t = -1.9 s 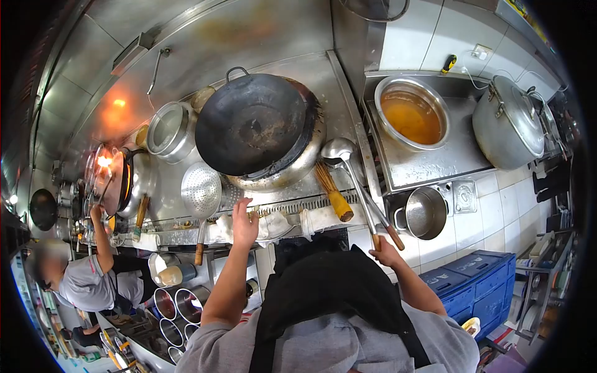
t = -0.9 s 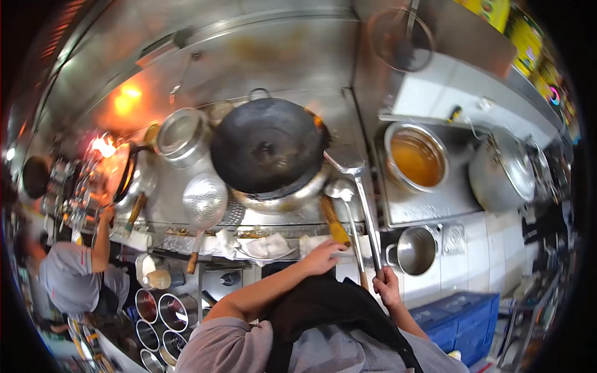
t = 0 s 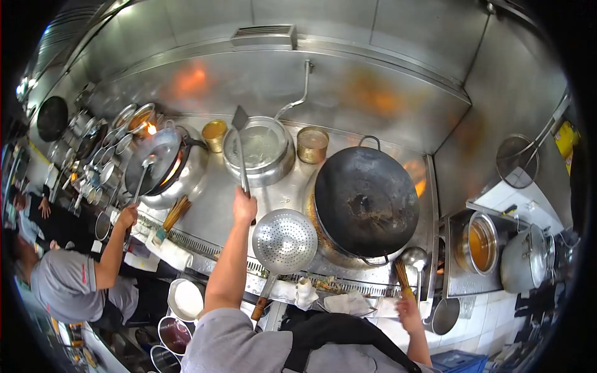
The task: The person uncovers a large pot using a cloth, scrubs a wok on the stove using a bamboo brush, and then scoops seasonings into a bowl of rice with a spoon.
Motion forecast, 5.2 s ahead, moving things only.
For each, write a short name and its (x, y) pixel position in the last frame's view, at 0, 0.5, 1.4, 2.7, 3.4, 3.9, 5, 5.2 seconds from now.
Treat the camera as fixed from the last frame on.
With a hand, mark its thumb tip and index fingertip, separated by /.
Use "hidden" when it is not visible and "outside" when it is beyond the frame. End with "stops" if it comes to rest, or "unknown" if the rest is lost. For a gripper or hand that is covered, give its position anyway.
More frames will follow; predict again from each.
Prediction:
long metal spatula: (243, 168) (248, 235) (245, 283) (349, 253) (357, 231) (356, 244) (341, 247) (342, 250)
long metal ladle: (419, 280) (419, 290) (267, 161) (413, 211) (262, 160) (343, 148) (433, 281) (431, 289)
left hand: (252, 199)/(243, 191) (266, 289)/(255, 277) (257, 336)/(243, 320) (323, 283)/(314, 262) (267, 312)/(260, 295) (347, 292)/(354, 274) (329, 291)/(324, 262) (323, 287)/(323, 268)
right hand: (398, 309)/(401, 296) (409, 331)/(417, 326) (269, 175)/(271, 172) (428, 262)/(429, 234) (261, 168)/(261, 166) (359, 162)/(358, 167) (415, 326)/(426, 308) (417, 306)/(426, 294)

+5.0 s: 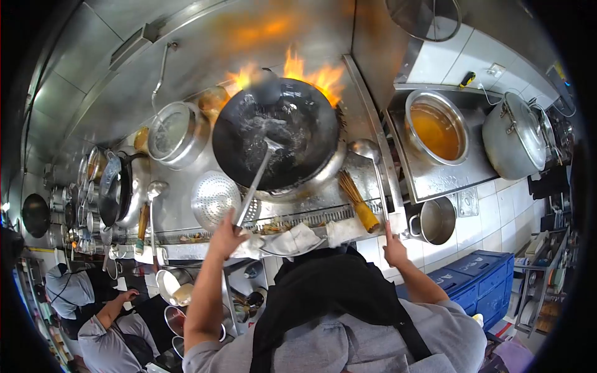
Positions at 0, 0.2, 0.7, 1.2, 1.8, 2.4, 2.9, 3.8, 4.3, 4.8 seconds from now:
long metal ladle: (381, 189) (373, 205) stops
bamboo wok brush: (359, 202) (359, 202) (365, 208) (280, 149) (286, 121) (311, 95) (292, 122) (270, 115) (277, 134) (300, 124)
left hand: (245, 235)/(230, 209) (230, 233)/(222, 215) (225, 215)/(235, 208) (235, 215)/(242, 205) (244, 213)/(249, 205) (227, 239)/(229, 215) (236, 246)/(234, 220) (221, 239)/(225, 210) (221, 246)/(227, 218) (225, 248)/(225, 222)
right hand: (385, 246)/(391, 222) (370, 223)/(381, 205) (360, 218)/(364, 206) (291, 154)/(287, 144) (292, 133)/(294, 131) (331, 118)/(317, 93) (316, 137)/(295, 122) (307, 129)/(276, 113) (308, 131)/(281, 123) (316, 137)/(305, 129)

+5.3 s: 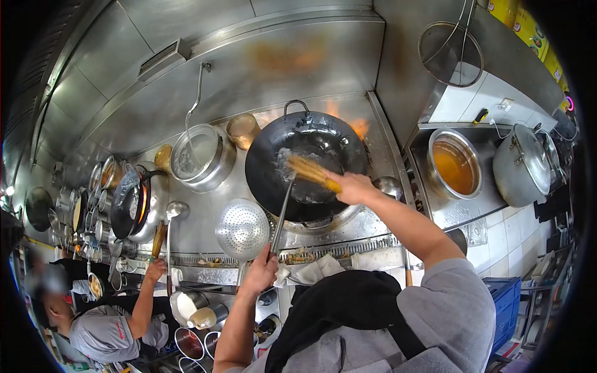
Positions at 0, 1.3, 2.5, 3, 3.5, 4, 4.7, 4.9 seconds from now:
long metal spatula: (283, 214) (264, 218) (233, 249) stops
bamboo wok brush: (314, 173) (358, 190) (287, 167) (282, 192) (300, 155) (283, 170) (280, 156) (311, 194)
white folded cloth: (283, 276) (283, 276) (275, 266) (246, 271) (309, 220) (241, 195) stops
left hand: (274, 260)/(270, 245) (253, 270)/(266, 258) (278, 275)/(263, 264) (237, 268)/(245, 268) (311, 216)/(313, 216) (249, 197)/(237, 198) (250, 203)/(236, 198) (247, 202)/(234, 198)
right hand: (345, 191)/(328, 167) (376, 219)/(375, 189) (301, 178)/(300, 166) (296, 197)/(296, 187) (316, 169)/(317, 155) (301, 177)/(300, 166) (292, 169)/(294, 158) (323, 194)/(322, 182)

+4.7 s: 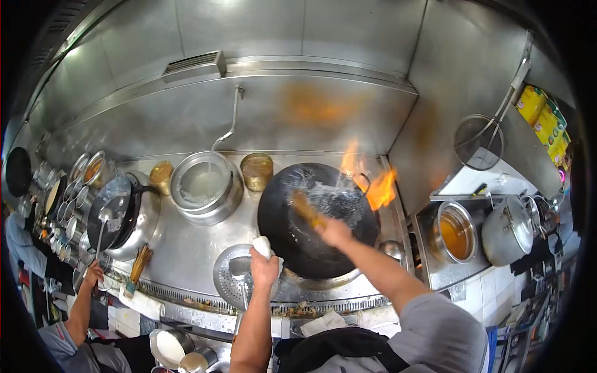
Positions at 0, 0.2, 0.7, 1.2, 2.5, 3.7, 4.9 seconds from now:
bamboo wok brush: (308, 212) (336, 255) (317, 256) (298, 202) (306, 232) (361, 226) (408, 274)
white folded cloth: (264, 248) (263, 245) (264, 251) (265, 248) (267, 250) (271, 255) (303, 259)
left hand: (273, 256)/(257, 248) (273, 256)/(256, 249) (274, 254)/(260, 248) (276, 257)/(258, 251) (274, 258)/(264, 248) (280, 262)/(274, 253) (310, 266)/(299, 255)
right hand: (320, 227)/(321, 215) (350, 257)/(347, 245) (335, 263)/(332, 248) (316, 222)/(318, 205) (322, 246)/(324, 233) (366, 232)/(369, 224) (417, 281)/(409, 275)

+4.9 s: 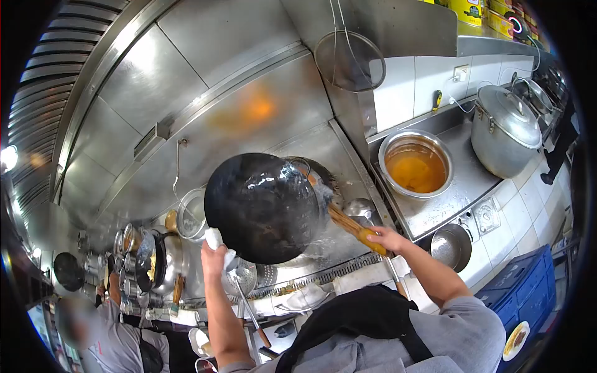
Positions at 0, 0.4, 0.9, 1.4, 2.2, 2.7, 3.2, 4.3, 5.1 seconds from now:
large black wok: (262, 208) (283, 211) (269, 212) stops
long metal spatula: (248, 309) (248, 309) (248, 309) (248, 309) (248, 309) (248, 309) (218, 309) hidden hidden
bamboo wok brush: (357, 229) (335, 208) (266, 149) (247, 232) (264, 141) (272, 203) (334, 262) (355, 289) (355, 289)
white folded cloth: (216, 242) (254, 285) (252, 259) (277, 259) (259, 287) (267, 300) stops
left hand: (222, 246)/(217, 241) (258, 283)/(241, 271) (253, 259)/(254, 261) (272, 257)/(277, 257) (258, 291)/(254, 282) (266, 307)/(253, 299) (256, 326)/(248, 325) outside outside
right hand: (366, 235)/(364, 229) (337, 211)/(334, 211) (287, 161)/(293, 149) (276, 226)/(276, 215) (290, 153)/(297, 144) (295, 205)/(299, 196) (351, 263)/(354, 250) outside outside

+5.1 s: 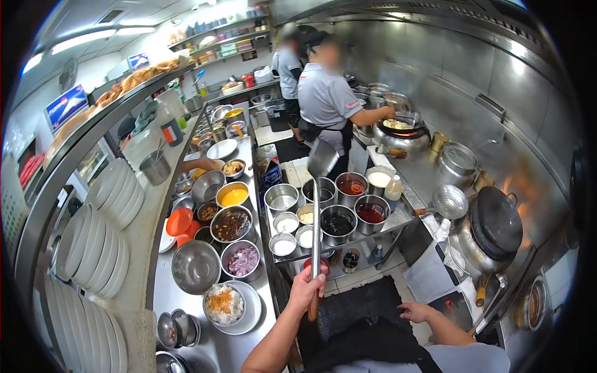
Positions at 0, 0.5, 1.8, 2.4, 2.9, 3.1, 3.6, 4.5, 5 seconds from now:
long metal spatula: (316, 228) (352, 207) (277, 168) (283, 159) (273, 140) (273, 140) (273, 138) (263, 91) (258, 82)
left hand: (326, 277)/(327, 270) (376, 241)/(373, 237) (164, 174)/(158, 169) (161, 191)/(152, 187) stops
right hand: (400, 316)/(398, 306) (387, 275)/(375, 273) (293, 194)/(291, 190) (286, 160)/(285, 162) (261, 121)/(264, 121) (268, 123)/(270, 122) (268, 123)/(268, 121) (254, 99)/(258, 101) (249, 95)/(252, 96)

